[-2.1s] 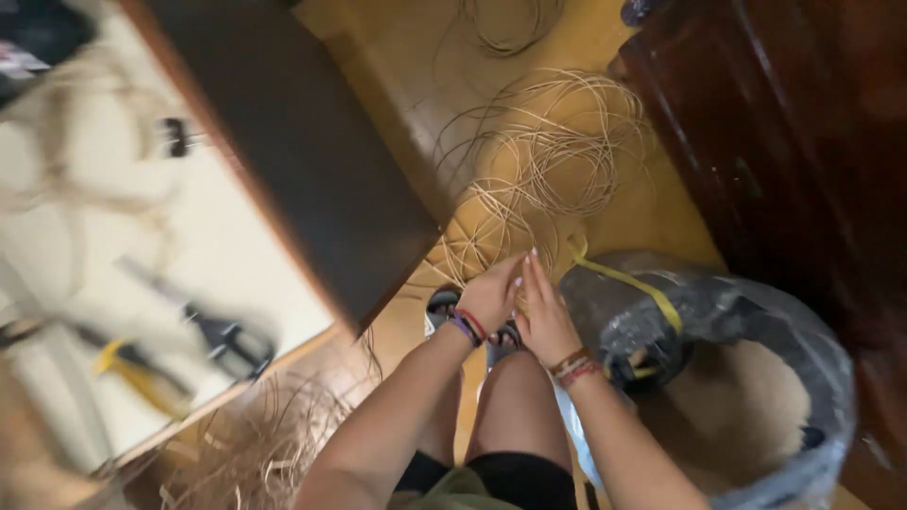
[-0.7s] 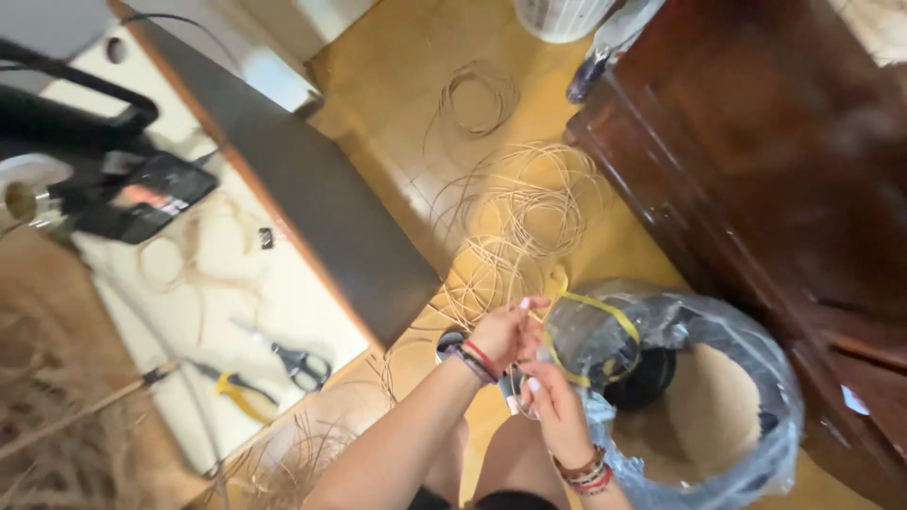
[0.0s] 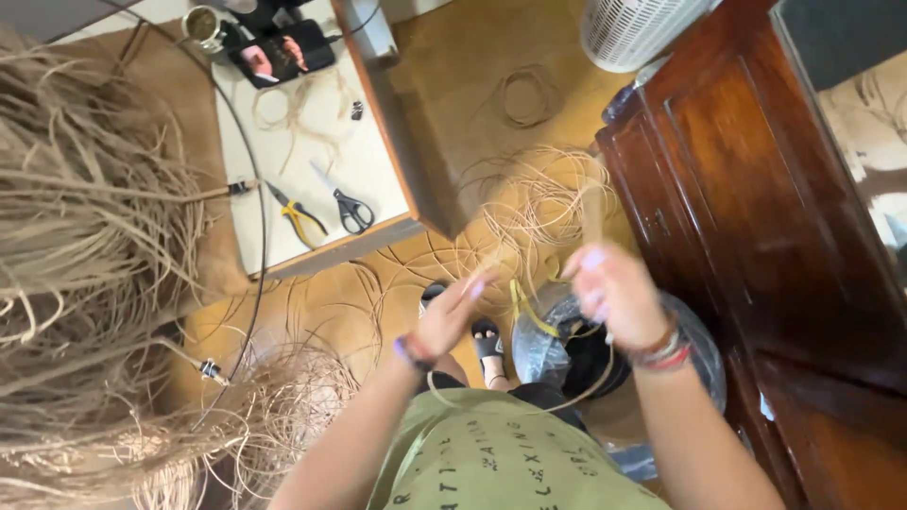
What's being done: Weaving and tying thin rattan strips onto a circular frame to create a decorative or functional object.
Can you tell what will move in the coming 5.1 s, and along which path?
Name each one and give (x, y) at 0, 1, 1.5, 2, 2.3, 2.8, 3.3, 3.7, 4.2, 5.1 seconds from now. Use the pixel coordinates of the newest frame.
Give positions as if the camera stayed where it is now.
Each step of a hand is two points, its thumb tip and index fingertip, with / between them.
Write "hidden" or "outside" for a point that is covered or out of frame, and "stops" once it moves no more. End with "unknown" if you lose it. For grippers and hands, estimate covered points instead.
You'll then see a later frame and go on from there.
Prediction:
thin tan rattan strip: (567, 404) (535, 323) (513, 285) (485, 357) (524, 327) (506, 307) (559, 272) (467, 305) (501, 406) (216, 382)
left hand: (485, 285)/(498, 270) (504, 357)/(503, 373) (503, 292)/(522, 303) (467, 287)/(494, 266) (472, 382)/(481, 386) (486, 345)/(507, 349) (479, 334)/(495, 323) (481, 376)/(494, 383) (391, 365)/(401, 319) (197, 417)/(215, 402)
right hand: (589, 254)/(567, 265) (594, 248)/(550, 226) (505, 352)/(528, 358) (499, 390)/(508, 391) (575, 237)/(536, 229) (542, 329)/(511, 306) (555, 287)/(571, 219) (501, 356)/(459, 345) (441, 308)/(437, 322) (234, 393)/(247, 405)

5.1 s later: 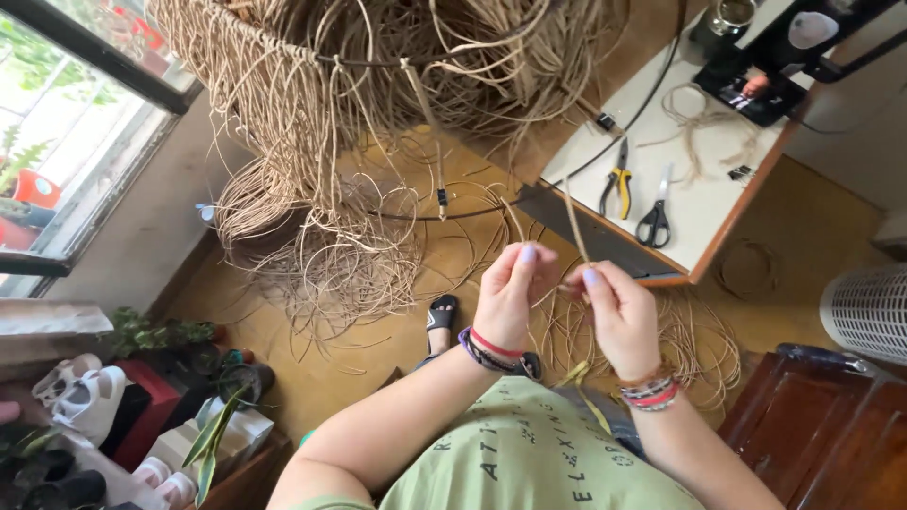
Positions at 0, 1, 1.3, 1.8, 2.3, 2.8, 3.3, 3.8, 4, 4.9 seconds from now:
thin tan rattan strip: (578, 248) (543, 291) (579, 279) (564, 303) (534, 281) (478, 252) (421, 223) (398, 208) (411, 232) (377, 196)
left hand: (533, 249)/(557, 256) (532, 277)/(538, 257) (534, 264)/(544, 263) (572, 325)/(586, 228) (521, 322)/(515, 216) (395, 272)/(403, 228) (319, 234)/(320, 238) (300, 211)/(314, 221) (406, 264)/(415, 205) (316, 190)/(329, 193)
right hand: (584, 269)/(566, 281) (551, 276)/(543, 280) (600, 303)/(596, 291) (579, 310)/(580, 315) (570, 293)/(567, 292) (568, 266)/(560, 273) (529, 242)/(524, 242) (493, 228)/(489, 236) (410, 238)/(416, 241) (451, 205)/(435, 211)

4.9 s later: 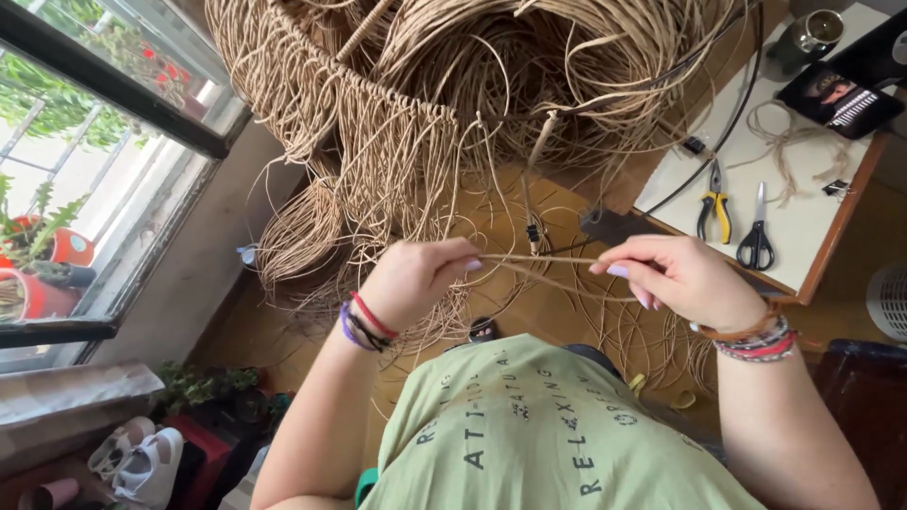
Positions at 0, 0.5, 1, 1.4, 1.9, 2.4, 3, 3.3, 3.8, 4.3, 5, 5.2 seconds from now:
thin tan rattan strip: (536, 261) (528, 243) (557, 226) (526, 136) (544, 151) (563, 145) (553, 160) (542, 159) (546, 180) (538, 190) (540, 187) (537, 182)
left hand: (476, 261)/(480, 260) (465, 241)/(470, 246) (520, 227)/(523, 218) (523, 149)/(518, 122) (533, 181)/(523, 188) (557, 118)/(557, 113) (558, 189)/(556, 184) (534, 194)/(537, 218) (521, 245)/(513, 249) (516, 251)/(508, 250) (527, 249)/(521, 253) (545, 220)/(543, 204)
right hand: (618, 266)/(595, 271) (603, 255)/(602, 256) (572, 158)/(555, 155) (538, 116)/(532, 116) (568, 156)/(573, 100) (562, 170)/(569, 167) (568, 170)/(556, 178) (557, 157)/(553, 161) (561, 161)/(556, 168) (552, 172)/(543, 174) (553, 170)/(554, 173) (546, 172)/(546, 174)

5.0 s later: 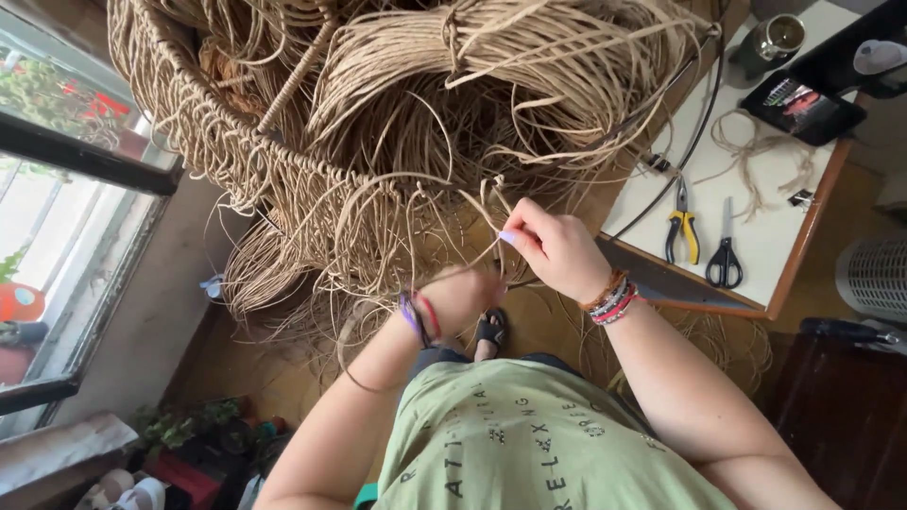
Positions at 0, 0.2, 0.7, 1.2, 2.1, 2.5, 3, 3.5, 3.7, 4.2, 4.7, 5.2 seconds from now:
thin tan rattan strip: (499, 237) (494, 236) (499, 229) (499, 229) (492, 231) (492, 230) (485, 215) (483, 228) (473, 220) (468, 214) (468, 200) (476, 209)
left hand: (493, 294)/(487, 298) (507, 273)/(504, 253) (518, 247)/(514, 241) (484, 305)/(476, 310) (498, 298)/(485, 325) (489, 307)/(482, 308) (501, 225)/(499, 242) (490, 285)/(481, 284) (472, 247)/(473, 226) (443, 160)/(439, 173) (385, 116)/(420, 168) (342, 113)/(385, 151)
right hand: (509, 229)/(510, 232) (502, 230)/(502, 233) (511, 227)/(508, 230) (510, 223)/(507, 229) (506, 224)/(503, 230) (505, 224)/(503, 232) (505, 219)/(503, 228) (495, 230)/(492, 234) (491, 227)/(488, 234) (498, 226)/(489, 224) (485, 216)/(493, 260) (494, 242)/(505, 281)

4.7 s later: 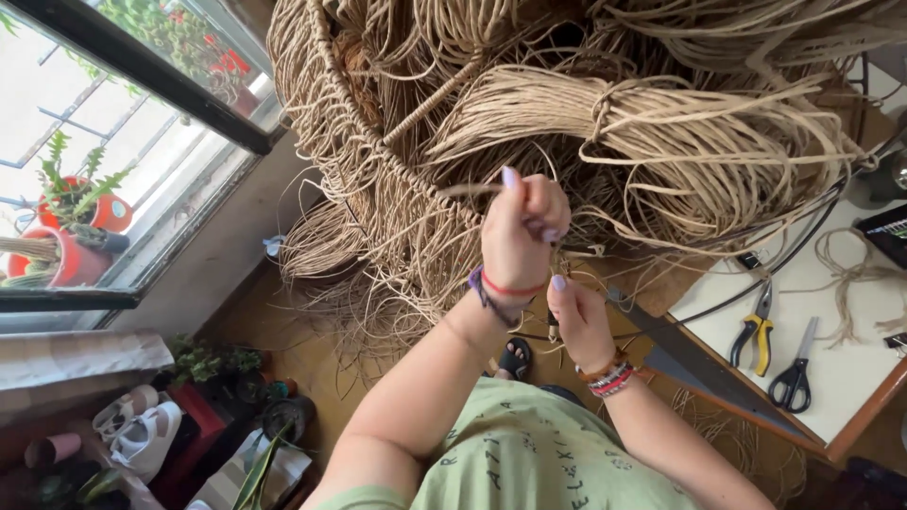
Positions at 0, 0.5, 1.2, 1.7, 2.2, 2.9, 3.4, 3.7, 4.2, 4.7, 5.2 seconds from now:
thin tan rattan strip: (557, 262) (557, 267) (542, 267) (543, 253) (543, 253) (519, 245) (477, 266) (472, 281) (478, 269) hidden hidden
left hand: (506, 168)/(524, 223) (459, 146)/(489, 191) (483, 281)/(511, 275) (537, 242)/(552, 258) (563, 270)/(543, 245) (514, 245)/(535, 258) (446, 286)/(449, 311) (440, 305)/(421, 327) (515, 326)/(537, 287) (673, 454)/(713, 443) outside
right hand: (563, 275)/(557, 319) (561, 299)/(560, 339) (533, 282)/(525, 313) (561, 253)/(553, 234) (562, 248)/(542, 235) (566, 249)/(526, 232) (538, 237)/(513, 223) (537, 235)/(512, 221) (528, 313)/(535, 270) (651, 499)/(693, 472) outside

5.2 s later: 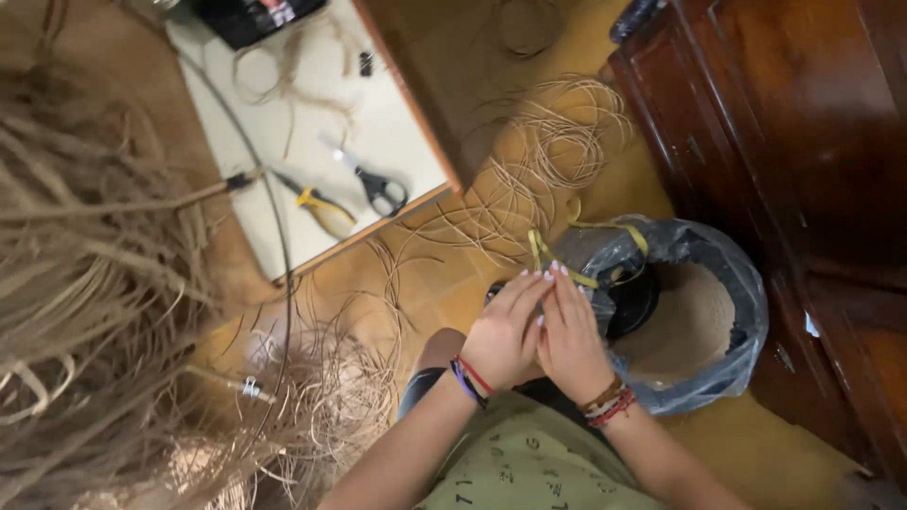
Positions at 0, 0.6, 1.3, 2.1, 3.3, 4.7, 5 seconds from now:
thin tan rattan strip: hidden hidden (484, 204) (570, 31) (649, 296) (515, 379) (515, 387)
left hand: (539, 317)/(552, 280) (505, 213)/(513, 190) (480, 209)/(485, 189) (590, 179)/(602, 194) (593, 373)/(585, 381) (466, 375)/(494, 369) (406, 395)/(440, 385)
right hand: (536, 321)/(541, 280) (510, 232)/(516, 202) (480, 198)/(486, 185) (592, 287)/(600, 263) (669, 243)/(615, 245) (550, 383)/(534, 371) (549, 374)/(544, 376)

